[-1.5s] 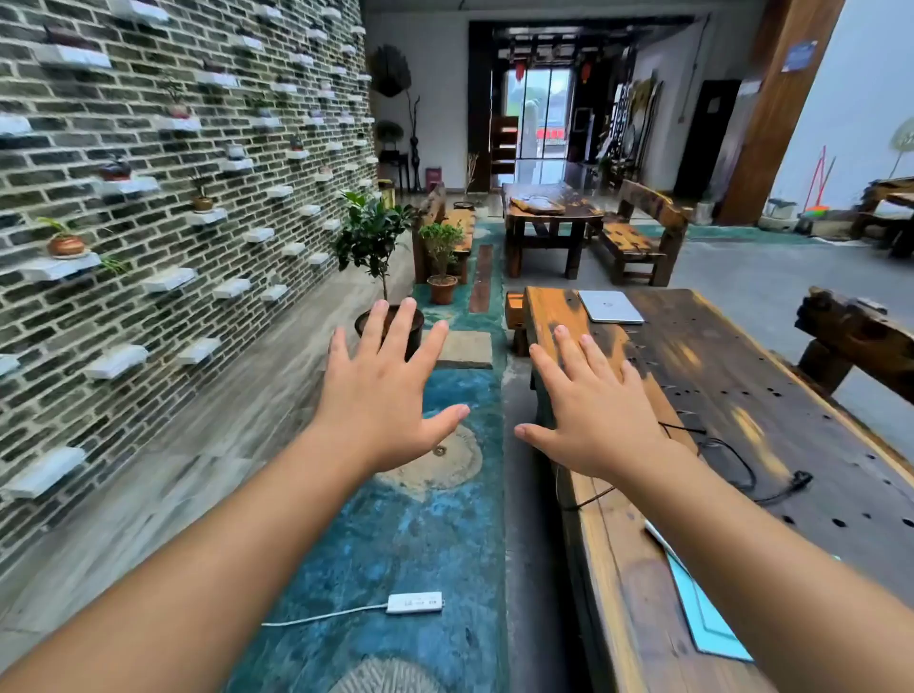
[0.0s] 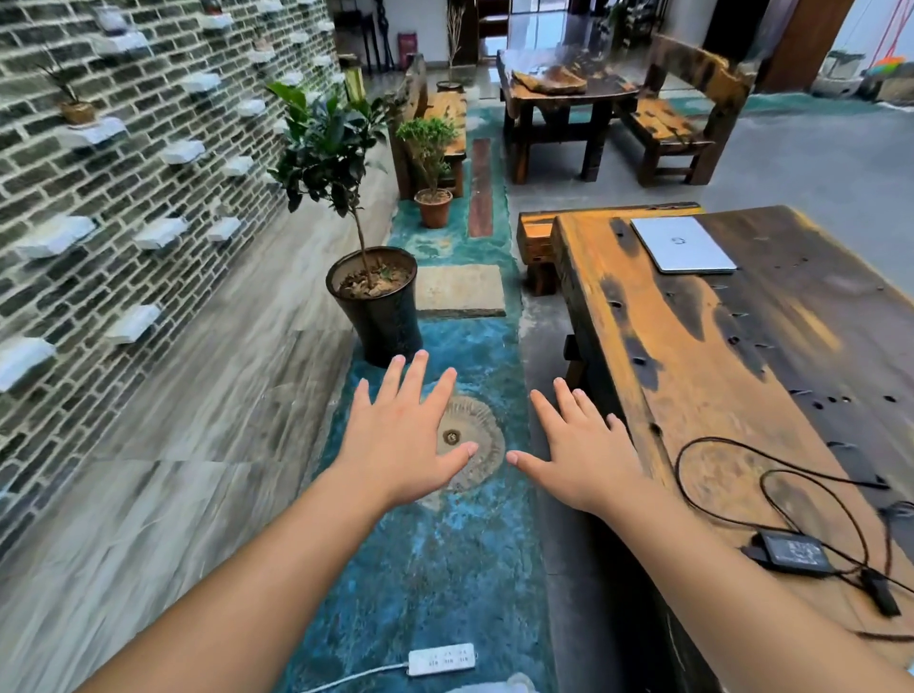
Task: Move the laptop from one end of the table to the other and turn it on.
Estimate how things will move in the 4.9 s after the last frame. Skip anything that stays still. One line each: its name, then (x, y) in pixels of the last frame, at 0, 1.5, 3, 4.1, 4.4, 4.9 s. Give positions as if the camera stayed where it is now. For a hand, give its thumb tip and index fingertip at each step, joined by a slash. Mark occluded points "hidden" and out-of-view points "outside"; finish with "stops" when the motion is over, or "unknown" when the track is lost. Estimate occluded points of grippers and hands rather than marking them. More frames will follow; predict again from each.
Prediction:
left hand: (475, 441)/(451, 362) (456, 214)/(456, 192) (627, 185)/(651, 185) (671, 217)/(662, 221) (675, 219)/(659, 224) (675, 213)/(666, 219)
right hand: (506, 448)/(535, 385) (475, 225)/(495, 211) (633, 204)/(662, 214) (696, 255)/(692, 270) (704, 255)/(693, 269) (693, 241)/(694, 257)

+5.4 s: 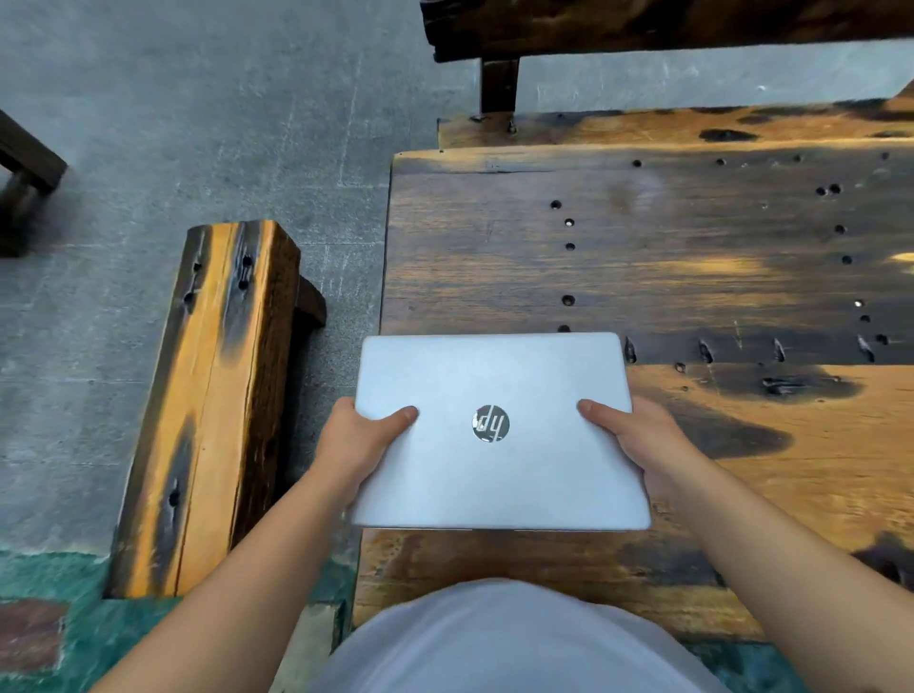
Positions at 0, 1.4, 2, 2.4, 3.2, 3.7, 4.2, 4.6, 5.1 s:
silver HP laptop: (493, 426) outside outside outside outside outside outside outside outside
left hand: (416, 408)/(388, 409) outside outside outside outside outside outside outside outside
right hand: (579, 400)/(581, 399) outside outside outside outside outside outside outside outside

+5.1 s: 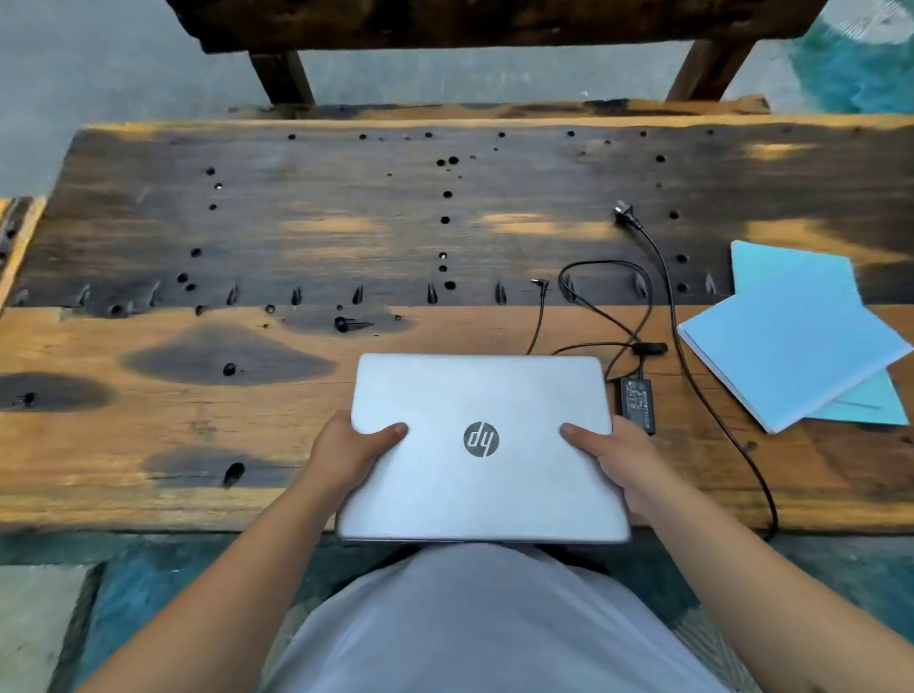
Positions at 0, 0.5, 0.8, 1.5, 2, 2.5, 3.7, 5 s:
silver HP laptop: (481, 443) (446, 350) (432, 322) (430, 314) (431, 313) stops
left hand: (404, 425)/(388, 427) (384, 344)/(360, 343) (378, 312)/(356, 316) (381, 309)/(358, 315) (380, 311)/(348, 314) (378, 318)/(349, 320) (370, 361)/(362, 363) (342, 365)/(354, 359)
right hand: (561, 427)/(566, 421) (511, 347)/(516, 344) (493, 325)/(501, 327) (485, 316)/(501, 322) (494, 316)/(509, 321) (499, 328)/(507, 322) (503, 366)/(520, 363) (449, 373)/(452, 363)

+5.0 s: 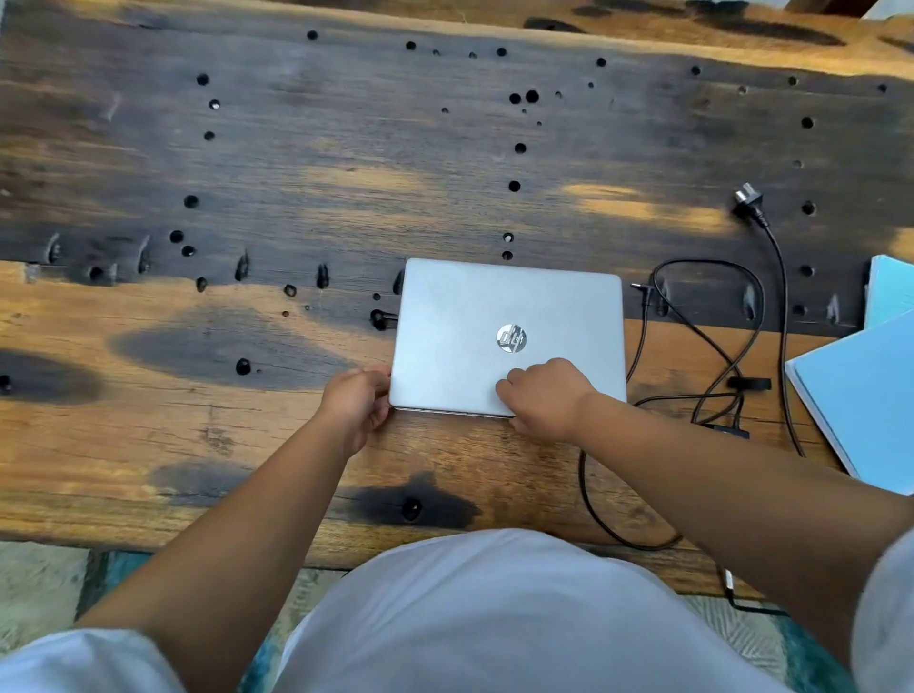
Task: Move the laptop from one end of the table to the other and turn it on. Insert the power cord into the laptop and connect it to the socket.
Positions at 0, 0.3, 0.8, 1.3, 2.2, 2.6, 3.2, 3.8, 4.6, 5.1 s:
silver HP laptop: (510, 339) (509, 338) (508, 338) (510, 335) (506, 313) (509, 281) (510, 273) stops
left hand: (384, 384)/(397, 375) (407, 431)/(418, 432) (459, 414)/(464, 424) (462, 406)/(465, 421) (464, 409)/(464, 424) (464, 409)/(464, 423) (466, 410)/(463, 423) (489, 405)/(473, 385) (623, 444)/(600, 359) (654, 374)/(631, 311)
right hand: (513, 407)/(516, 391) (521, 405)/(530, 410) (526, 408)/(533, 415) (521, 405)/(525, 399) (551, 197)/(563, 197) (548, 119)/(570, 120) (550, 101)/(562, 98) (577, 333)/(585, 289) (684, 449)/(713, 385) (676, 357)/(684, 323)

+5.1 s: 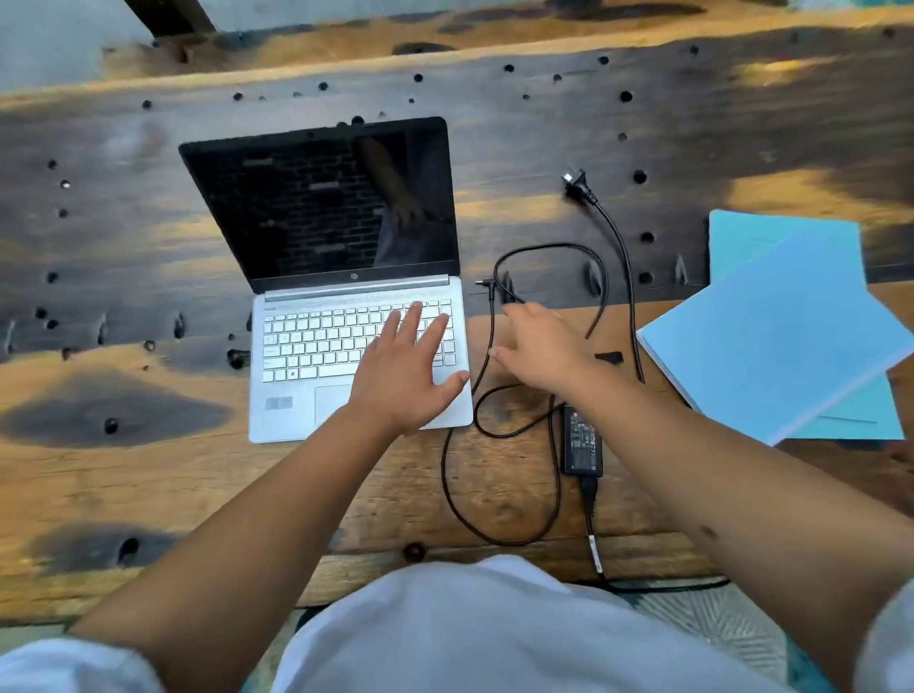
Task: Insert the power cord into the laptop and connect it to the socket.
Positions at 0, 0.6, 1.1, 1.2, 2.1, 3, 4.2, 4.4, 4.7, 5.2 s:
black laptop power cord with adapter: (581, 440) (565, 391) (565, 395) (564, 399) (571, 427) (576, 439) stops
left hand: (462, 370)/(440, 311) (461, 329)/(439, 293) (463, 327)/(438, 291) (463, 327)/(438, 291) (461, 326)/(440, 290) (463, 323)/(436, 279) (406, 492)/(406, 390) (452, 477)/(446, 385) (544, 409)/(526, 337) (610, 302)/(589, 257)
right hand: (491, 348)/(506, 313) (477, 305)/(489, 278) (475, 286)/(475, 286) (475, 286)/(474, 286) (471, 287)/(469, 287) (476, 320)/(475, 289) (481, 512)/(550, 448) (522, 501)/(583, 439) (612, 424)/(654, 371) (637, 292)/(654, 265)

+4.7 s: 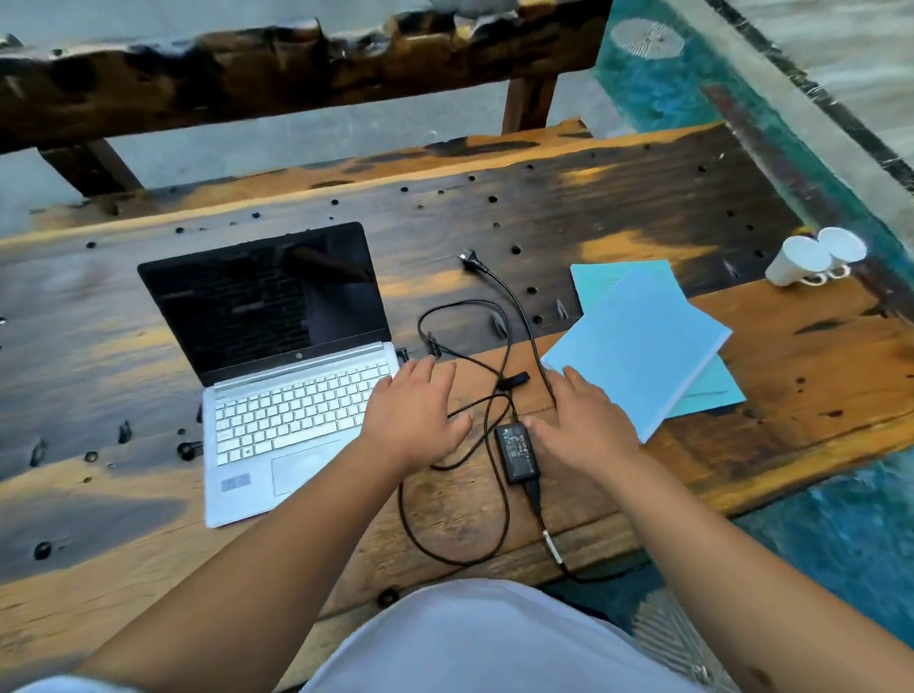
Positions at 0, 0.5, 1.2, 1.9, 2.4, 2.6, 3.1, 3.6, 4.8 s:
black laptop power cord with adapter: (517, 451) (517, 451) (517, 466) (528, 437) (554, 494) (520, 477) (522, 526) (546, 583) outside
left hand: (471, 408)/(448, 361) (509, 331)/(488, 304) (485, 276)/(488, 271) (521, 299)/(525, 308) (559, 436)/(567, 476) (560, 520)/(551, 575) outside outside outside
right hand: (526, 412)/(548, 369) (528, 322)/(536, 303) (498, 289)/(496, 296) (546, 317)/(536, 334) (555, 452)/(541, 475) (553, 545)/(530, 561) outside outside outside

